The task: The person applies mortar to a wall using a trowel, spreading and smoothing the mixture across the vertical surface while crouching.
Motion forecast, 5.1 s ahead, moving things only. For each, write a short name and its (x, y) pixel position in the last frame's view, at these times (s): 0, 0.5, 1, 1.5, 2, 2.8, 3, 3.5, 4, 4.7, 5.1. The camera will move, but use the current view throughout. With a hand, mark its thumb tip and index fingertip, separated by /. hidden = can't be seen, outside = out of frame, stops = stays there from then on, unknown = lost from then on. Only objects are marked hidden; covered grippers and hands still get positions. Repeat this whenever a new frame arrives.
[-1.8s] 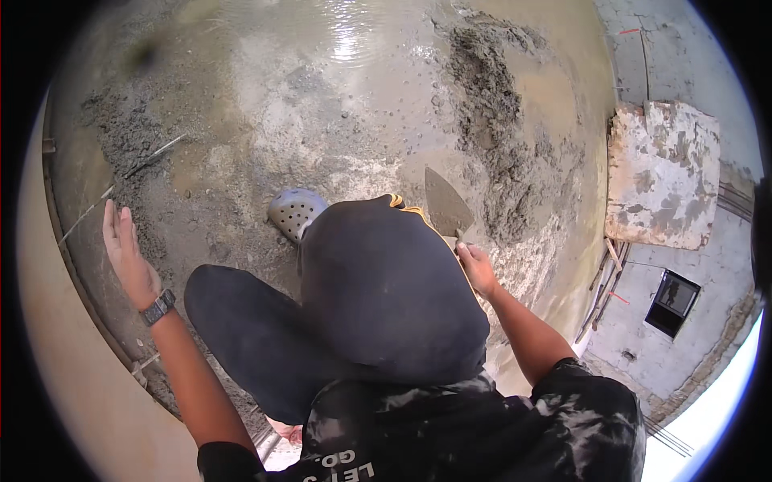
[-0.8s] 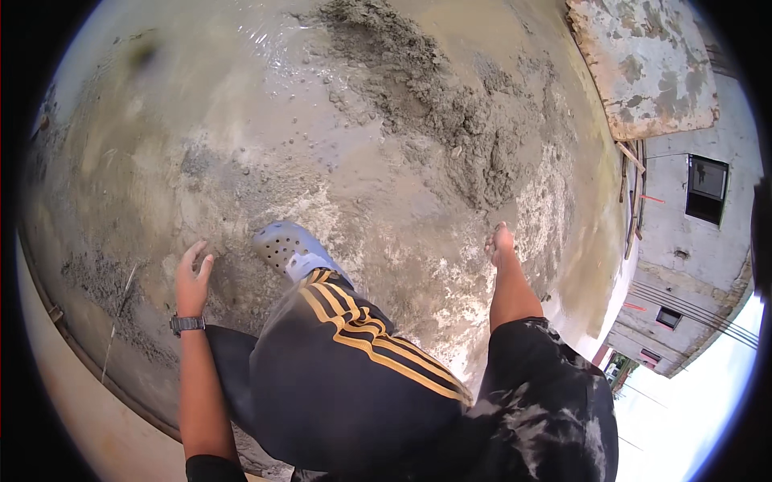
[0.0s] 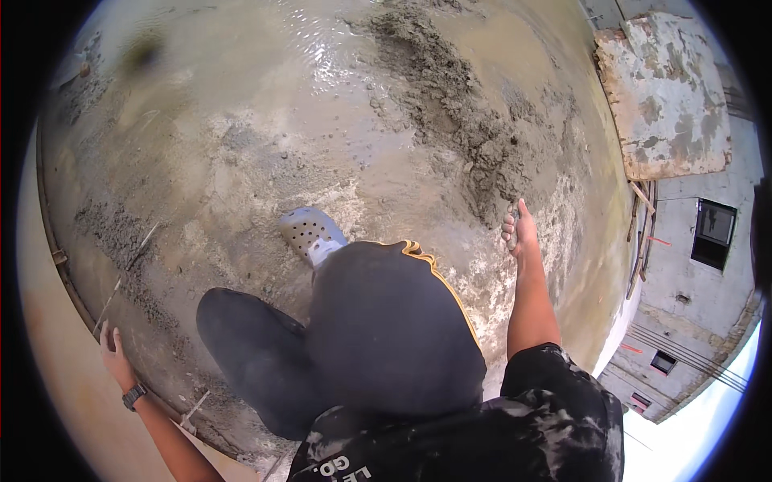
pointed steel trowel with yellow and black handle: (511, 193) (344, 210) (116, 256) (145, 373) (132, 359) (160, 380) (157, 385) (164, 390) (224, 432) (215, 434) (205, 431)
left hand: (113, 333)/(105, 323) (211, 468)/(205, 469) (298, 437)/(303, 449) (296, 425)/(305, 443) (294, 425)/(307, 442) (292, 426)/(299, 441) stops
right hand: (519, 196)/(507, 208) (437, 126)/(419, 139) (117, 238)/(137, 233) (139, 370)/(135, 356) (141, 353)/(132, 345) (153, 370)/(144, 363) (151, 377)/(141, 370) (157, 382)/(146, 372) (227, 429)/(233, 421) (217, 429)/(229, 430) (210, 426)/(221, 430)

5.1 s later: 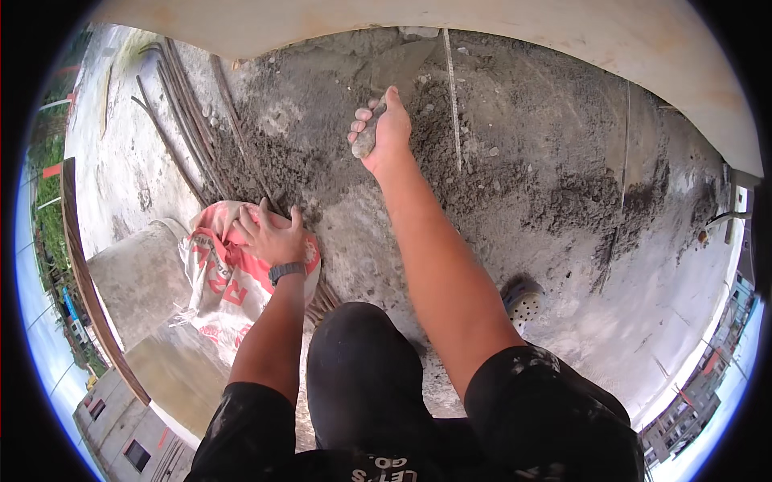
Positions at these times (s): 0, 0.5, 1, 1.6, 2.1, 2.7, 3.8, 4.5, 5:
pointed steel trowel with yellow and black handle: (394, 75) (393, 69) (407, 74) (530, 87) (529, 85) (421, 94) (389, 69) (378, 60) (417, 113)
right hand: (395, 94)/(373, 109) (397, 85)/(372, 95) (404, 94)/(377, 105) (547, 130)/(561, 120) (566, 119)/(581, 133) (409, 129)/(415, 137) (385, 81)/(348, 83) (371, 78)/(334, 88) (453, 164)/(464, 175)

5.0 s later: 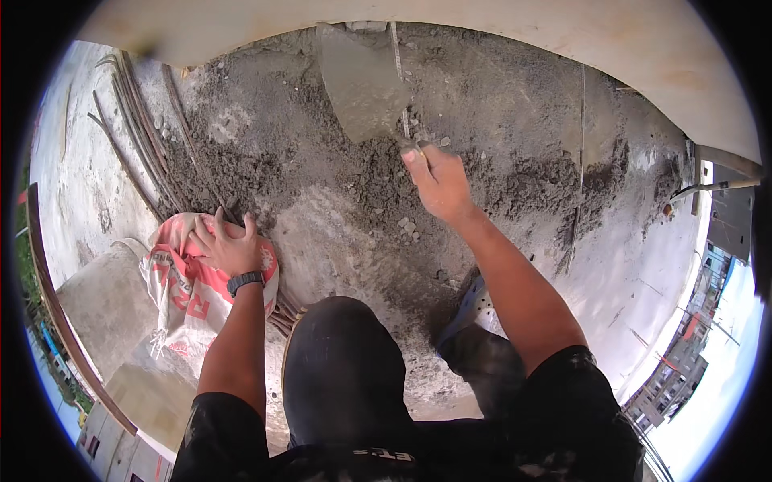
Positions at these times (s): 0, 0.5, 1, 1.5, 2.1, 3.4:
pointed steel trowel with yellow and black handle: (372, 106) (455, 67) (449, 62) (498, 76) (539, 405) (405, 430)
left hand: (248, 216)/(220, 209) (244, 214)/(218, 207) (244, 215)/(220, 208) (247, 213)/(222, 206) (425, 185)/(387, 129) (521, 334)/(525, 319)
right hand: (410, 155)/(421, 166) (481, 76)/(500, 78) (469, 79)/(487, 72) (532, 106)/(547, 104) (525, 421)/(514, 431) (392, 438)/(394, 433)

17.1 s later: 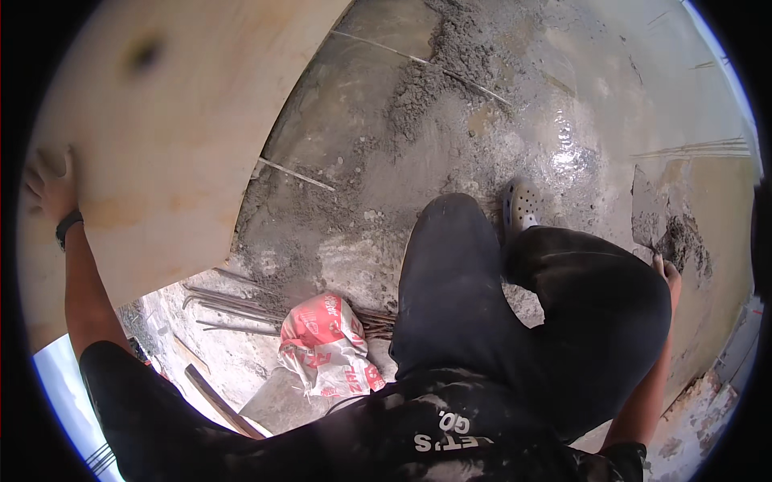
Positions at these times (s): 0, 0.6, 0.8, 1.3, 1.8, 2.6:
pointed steel trowel with yellow and black handle: (649, 223) (636, 211) (635, 201) (641, 213) (606, 335) (604, 361)
right hand: (658, 254)/(656, 271) (625, 249)/(615, 259) (624, 243)/(614, 253) (630, 245)/(619, 253) (588, 344)/(576, 350) (597, 358)/(589, 359)

